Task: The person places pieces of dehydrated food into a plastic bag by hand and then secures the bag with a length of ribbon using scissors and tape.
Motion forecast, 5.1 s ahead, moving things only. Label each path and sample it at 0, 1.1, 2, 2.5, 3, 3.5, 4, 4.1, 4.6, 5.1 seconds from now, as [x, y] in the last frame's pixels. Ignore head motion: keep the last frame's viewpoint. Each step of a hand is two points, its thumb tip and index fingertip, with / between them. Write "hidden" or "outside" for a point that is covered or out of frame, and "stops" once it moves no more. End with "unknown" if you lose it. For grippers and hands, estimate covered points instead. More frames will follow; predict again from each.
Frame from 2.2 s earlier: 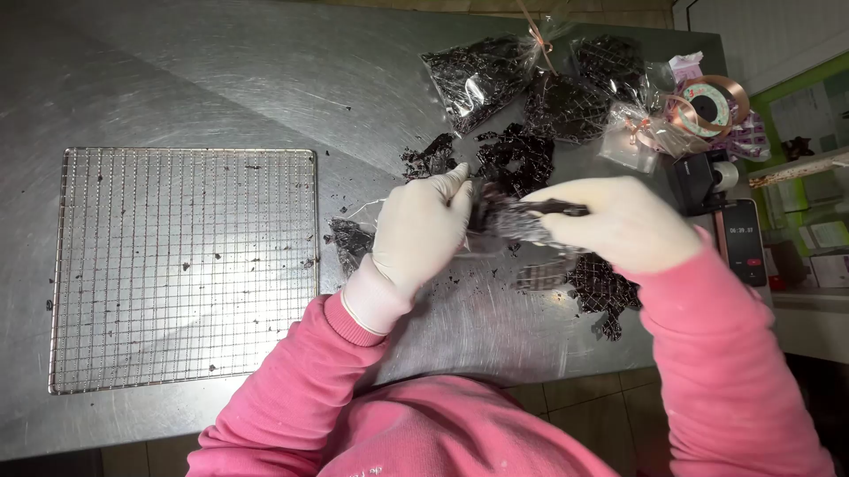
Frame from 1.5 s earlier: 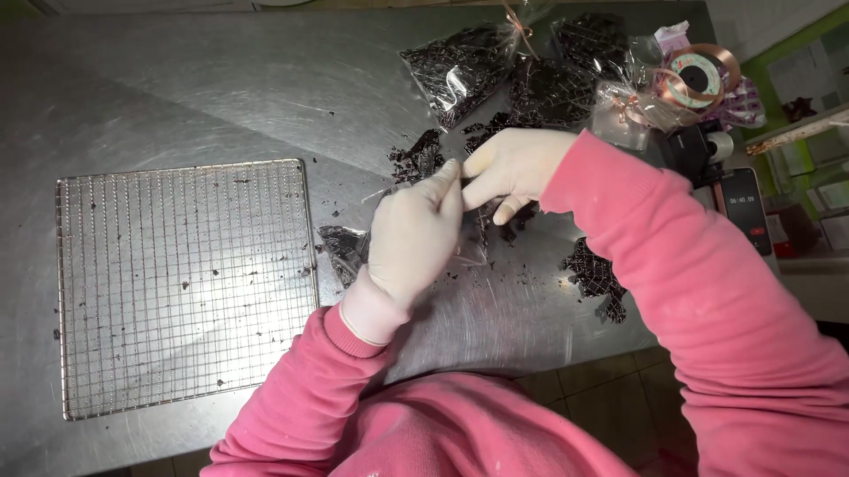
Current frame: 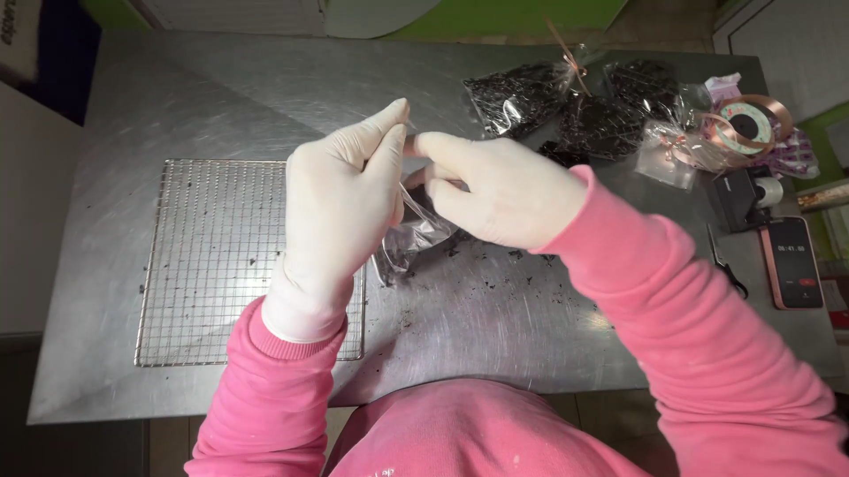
clear plastic bag: [411, 236] [433, 256] [476, 294] [529, 350] [502, 322] [494, 320] [488, 320] [483, 322] [482, 316] [472, 286]
dark dehydrated food sheet: hidden hidden [509, 289] [526, 361] [485, 336] [486, 330] [486, 335] [480, 337] [504, 309] [488, 272]
left hand: [402, 131]/[406, 102] [443, 152]/[459, 90] [594, 301]/[615, 256] [529, 262]/[520, 213] [455, 272]/[433, 272] [446, 283]/[430, 257] [443, 273]/[434, 252] [442, 270]/[432, 244] [503, 292]/[506, 289] [529, 244]/[545, 226]
right hand: [432, 189]/[413, 158] [477, 211]/[445, 201] [536, 305]/[521, 278] [570, 351]/[561, 327] [523, 364]/[542, 352] [524, 364]/[542, 349] [513, 372]/[514, 337] [512, 376]/[513, 342] [540, 314]/[541, 300] [514, 271]/[530, 243]

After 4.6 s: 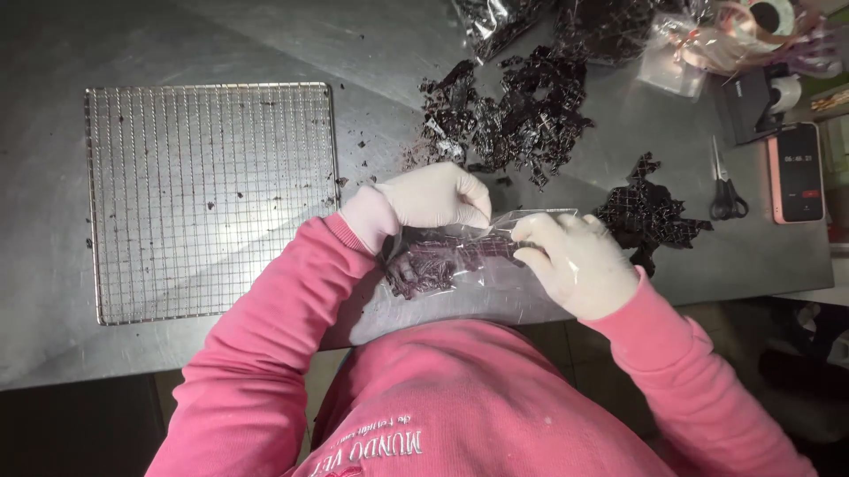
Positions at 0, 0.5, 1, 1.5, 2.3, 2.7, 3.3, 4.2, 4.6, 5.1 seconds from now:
clear plastic bag: [458, 257] [439, 228] [419, 202] [376, 89] [464, 214] [453, 199] [460, 168] [489, 188] [475, 185] [482, 182]
dark dehydrated food sheet: [480, 249] [457, 210] [449, 174] [430, 91] hidden hidden hidden hidden hidden hidden
left hand: [481, 230]/[485, 225] [502, 175]/[521, 150] [452, 128]/[450, 128] outside [381, 247]/[432, 209] [427, 254]/[448, 209] [400, 255]/[430, 231] [394, 234]/[430, 206] [382, 223]/[411, 200] [383, 220]/[418, 193]
right hand: [520, 252]/[521, 236] [487, 207]/[505, 172] [436, 178]/[430, 164] [556, 117]/[480, 99] [530, 232]/[521, 218] [500, 206]/[494, 168] [560, 22]/outside [536, 159]/[560, 100] [531, 133]/[627, 98] [543, 145]/[580, 117]

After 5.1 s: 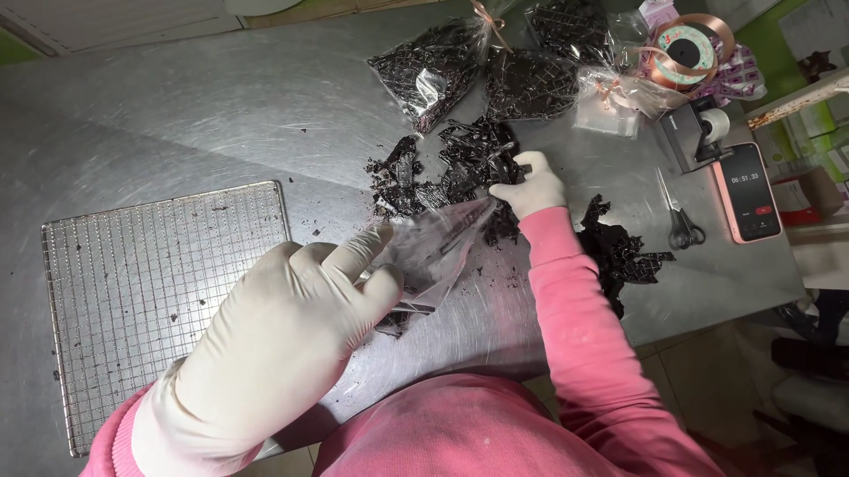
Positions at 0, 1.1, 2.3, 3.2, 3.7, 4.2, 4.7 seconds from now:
clear plastic bag: [424, 258] [413, 290] [365, 265] [375, 269] [381, 262] stops
bunch of dark dehydrated food pieces: [480, 159] [445, 212] [368, 260] hidden hidden hidden hidden
left hand: [344, 306]/[370, 277] [343, 298]/[378, 278] [321, 321]/[337, 294] [315, 363]/[331, 311] [313, 350]/[329, 311] [313, 339]/[331, 304] [316, 328]/[328, 300]
right hand: [495, 193]/[523, 164] [455, 237]/[418, 174] [372, 206]/[342, 199] [443, 221]/[450, 136] [497, 184]/[495, 126] [456, 236]/[460, 159] [446, 239]/[443, 180]

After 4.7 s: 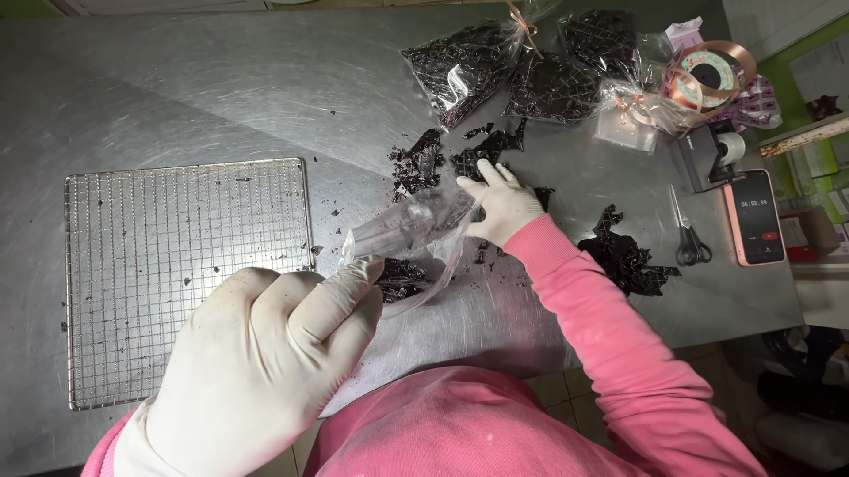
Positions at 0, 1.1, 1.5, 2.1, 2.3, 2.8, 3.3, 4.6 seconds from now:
clear plastic bag: [409, 252] [404, 251] [396, 259] [383, 260] [376, 273] [384, 277] [359, 271] [377, 269]
large dark dehydrated food sheets: [488, 179] [489, 169] [511, 148] [401, 238] [302, 273] [339, 259] [372, 277] [328, 298]
left hand: [339, 314]/[356, 287] [334, 328]/[361, 299] [332, 331]/[361, 299] [347, 331]/[351, 299] [338, 330]/[345, 294] [335, 336]/[353, 288] [325, 334]/[339, 287] [321, 349]/[324, 341]
right hand: [460, 236]/[462, 176] [501, 178]/[480, 156] [548, 157]/[530, 116] [476, 171]/[419, 181] [385, 194]/[351, 196] [384, 214]/[345, 206] [394, 218]/[357, 211] [458, 237]/[459, 240]

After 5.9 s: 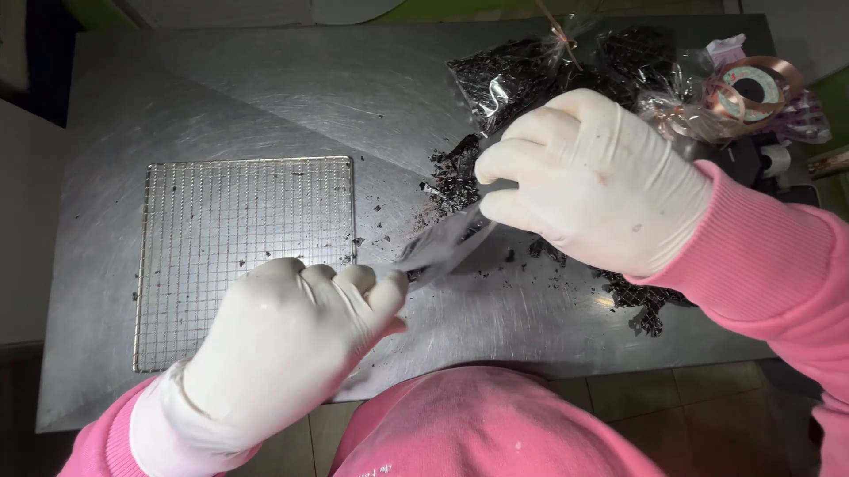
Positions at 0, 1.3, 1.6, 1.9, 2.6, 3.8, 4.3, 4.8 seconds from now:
clear plastic bag: [444, 246] [442, 247] [448, 252] [452, 243] [436, 246] [409, 255] [409, 231] [418, 230]
small dark dehydrated food piece: hidden [522, 193] [522, 193] [524, 194] [529, 151] hidden hidden hidden
branched dark dehydrated food piece: hidden [557, 232] [557, 232] [557, 232] [557, 232] [557, 232] [557, 232] [552, 210]
left hand: [354, 302]/[368, 279] [401, 330]/[408, 313] [399, 334]/[405, 316] [391, 318]/[400, 296] [369, 314]/[392, 273] [345, 286]/[351, 265] [361, 292]/[376, 271] [383, 306]/[393, 275]
right hand: [516, 203]/[499, 203] [530, 254]/[534, 153] [522, 226]/[535, 168] [525, 228]/[536, 158] [552, 164]/[545, 144] [471, 225]/[435, 209] [586, 283]/[572, 182] [568, 234]/[587, 207]

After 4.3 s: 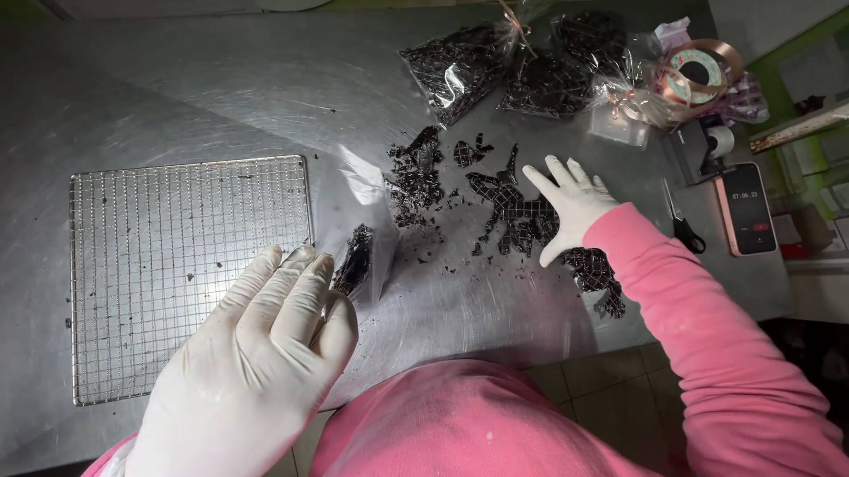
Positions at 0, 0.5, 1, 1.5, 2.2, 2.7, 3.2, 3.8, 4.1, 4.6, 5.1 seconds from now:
clear plastic bag: [356, 238] [365, 236] [369, 241] [369, 248] [311, 267] [319, 264] [299, 251] [344, 288] [344, 271] [377, 258] [363, 268]
branched dark dehydrated food piece: [515, 209] [506, 201] [498, 189] [484, 192] [414, 228] [259, 306] hidden hidden hidden hidden hidden
clump of dehydrated food flakes: [415, 175] [415, 175] [415, 175] [415, 175] [415, 175] [415, 175] [415, 175] [415, 175] [415, 175] [389, 171] [384, 170]
left hand: [309, 308]/[323, 285] [335, 320]/[342, 286] [334, 329]/[350, 301] [310, 338]/[330, 293] [318, 337]/[317, 301] [282, 319]/[284, 287] [190, 303]/[205, 262] [271, 370]/[288, 325] [268, 365]/[291, 317] [311, 336]/[323, 299] [314, 362]/[323, 305]
right hand: [546, 268]/[525, 169] [526, 220]/[542, 192] [507, 226]/[529, 199] [516, 215]/[524, 198] [394, 268]/[386, 256] [399, 245]/[339, 238] [387, 214]/[394, 224] [417, 232]/[364, 147] [411, 219]/[382, 156] [410, 214]/[397, 145] [431, 186]/[413, 177]

